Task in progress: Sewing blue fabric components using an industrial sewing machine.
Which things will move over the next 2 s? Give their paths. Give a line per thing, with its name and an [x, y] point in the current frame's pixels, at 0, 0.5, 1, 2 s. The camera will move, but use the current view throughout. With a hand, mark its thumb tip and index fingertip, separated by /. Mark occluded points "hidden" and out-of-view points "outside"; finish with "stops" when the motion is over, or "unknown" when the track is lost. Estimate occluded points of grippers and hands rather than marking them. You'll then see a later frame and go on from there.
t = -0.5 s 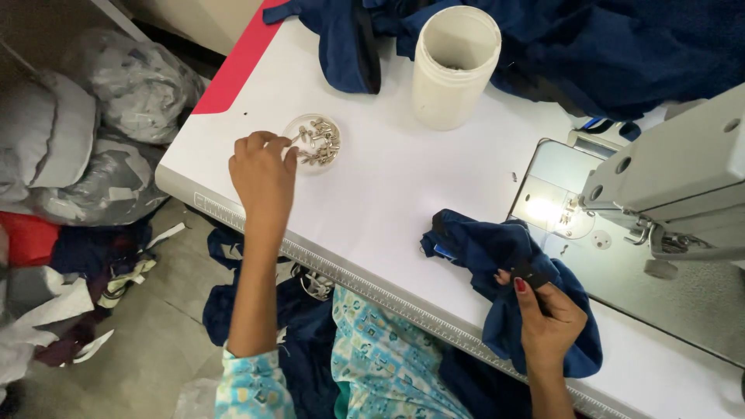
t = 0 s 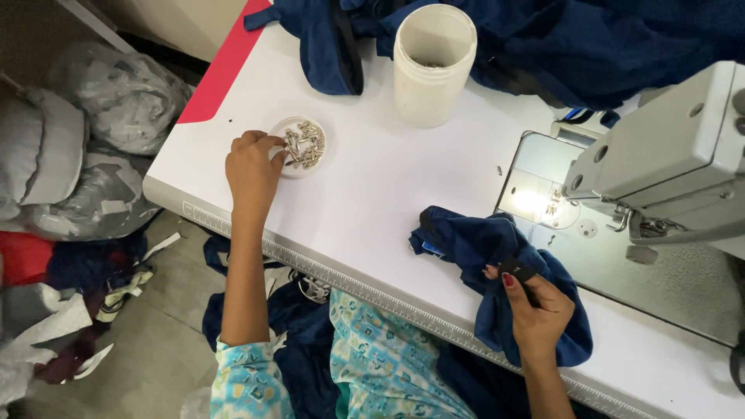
blue fabric cap with black strap: [503, 274] [502, 272] [511, 272] [538, 278]
small metal clip: hidden [288, 144] [369, 176] hidden
left hand: [284, 154]/[281, 144] [286, 143]/[281, 143] [363, 184]/[365, 170] [531, 273]/[547, 263]

